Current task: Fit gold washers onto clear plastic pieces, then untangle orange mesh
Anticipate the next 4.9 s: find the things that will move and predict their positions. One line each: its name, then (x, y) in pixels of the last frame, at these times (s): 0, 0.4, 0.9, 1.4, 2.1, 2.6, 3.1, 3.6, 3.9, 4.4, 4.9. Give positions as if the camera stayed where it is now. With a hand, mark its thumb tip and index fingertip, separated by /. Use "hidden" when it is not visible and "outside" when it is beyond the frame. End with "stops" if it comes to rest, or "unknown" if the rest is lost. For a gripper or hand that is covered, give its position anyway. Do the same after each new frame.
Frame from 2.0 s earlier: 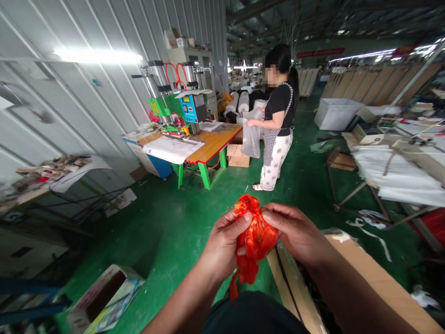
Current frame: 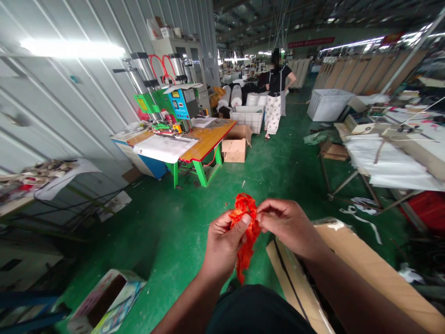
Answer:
orange mesh strip: (247, 230) (247, 226) (249, 246) (252, 243) (251, 249) (249, 244) (248, 234) (251, 237) (252, 244) (252, 242) (254, 237)
left hand: (249, 217)/(247, 229) (240, 217)/(237, 208) (251, 228)/(257, 222) (253, 227)/(257, 221) (254, 226)/(255, 229) (248, 229)/(256, 228) (245, 230)/(244, 222) (250, 230)/(253, 229) (254, 232)/(256, 236) (252, 218)/(250, 228) (256, 228)/(257, 234)
right hand: (260, 220)/(257, 224) (264, 219)/(261, 223) (264, 223)/(262, 230) (265, 221)/(260, 226) (260, 223)/(259, 229) (265, 225)/(259, 228) (264, 224)/(261, 227) (264, 228)/(261, 231) (263, 229)/(264, 235) (261, 222)/(260, 226) (264, 227)/(260, 230)

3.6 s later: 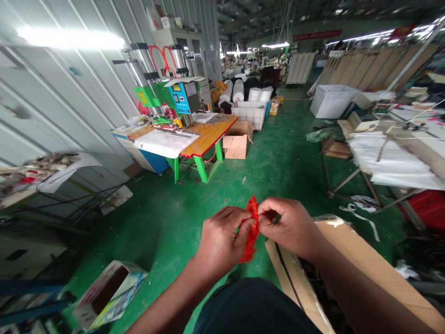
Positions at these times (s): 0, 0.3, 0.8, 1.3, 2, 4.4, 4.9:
left hand: (251, 223)/(254, 223) (256, 225)/(258, 229) (253, 212)/(251, 221) (257, 222)/(258, 227) (254, 220)/(259, 219) unknown

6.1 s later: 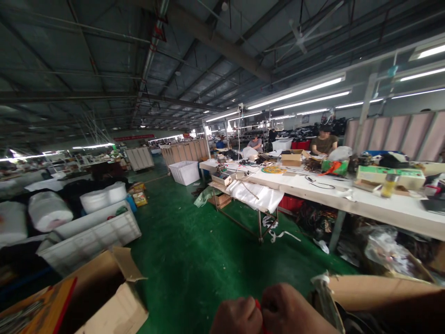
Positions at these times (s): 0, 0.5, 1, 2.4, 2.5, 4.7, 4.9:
orange mesh strip: (258, 305) (296, 323) outside hidden hidden hidden hidden
right hand: (267, 319)/(275, 323) (303, 323)/(304, 329) outside unknown

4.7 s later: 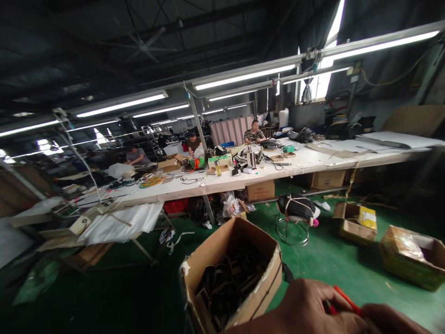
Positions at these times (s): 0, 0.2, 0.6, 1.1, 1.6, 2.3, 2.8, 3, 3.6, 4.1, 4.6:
orange mesh strip: (346, 301) (335, 294) (316, 283) (296, 271) (325, 272) (346, 283) (351, 291) (354, 293) (346, 301) (352, 304) (354, 299)

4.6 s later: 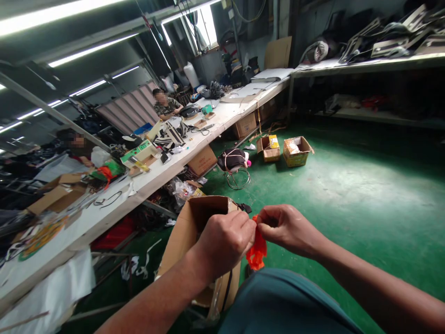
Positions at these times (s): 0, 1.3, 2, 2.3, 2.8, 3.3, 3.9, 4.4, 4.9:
orange mesh strip: (257, 245) (264, 244) (260, 242) (258, 246) (258, 234) (263, 228) (269, 218) (269, 222) (272, 221)
left hand: (252, 229)/(248, 237) (250, 228)/(258, 226) (249, 233)/(265, 224) (252, 235)/(268, 224) (248, 226)/(256, 219) (247, 222)/(252, 218) (255, 214)/(257, 211) (254, 212)/(257, 210) (261, 214)/(259, 216)
right hand: (264, 230)/(264, 235) (268, 227)/(267, 232) (271, 225)/(266, 227) (273, 227)/(267, 230) (271, 216)/(269, 218) (270, 204)/(274, 209) (275, 193)/(273, 193) (270, 210)/(271, 212) (267, 211)/(269, 210)

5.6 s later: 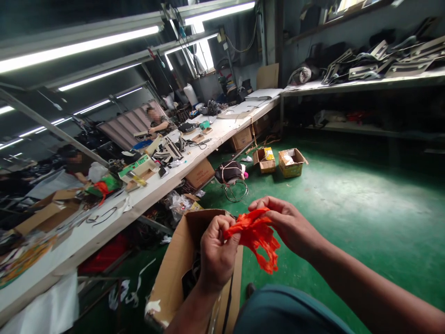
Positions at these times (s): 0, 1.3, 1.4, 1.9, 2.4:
orange mesh strip: (256, 233) (267, 228) (265, 226) (265, 226) (276, 232)
left hand: (238, 229)/(228, 242) (213, 220)/(214, 225) (207, 219)/(210, 224) (212, 224)/(210, 206) (261, 229)/(263, 226)
right hand: (260, 216)/(261, 215) (269, 210)/(282, 217) (268, 211)/(281, 218) (272, 195)/(266, 206) (275, 196)/(266, 212)

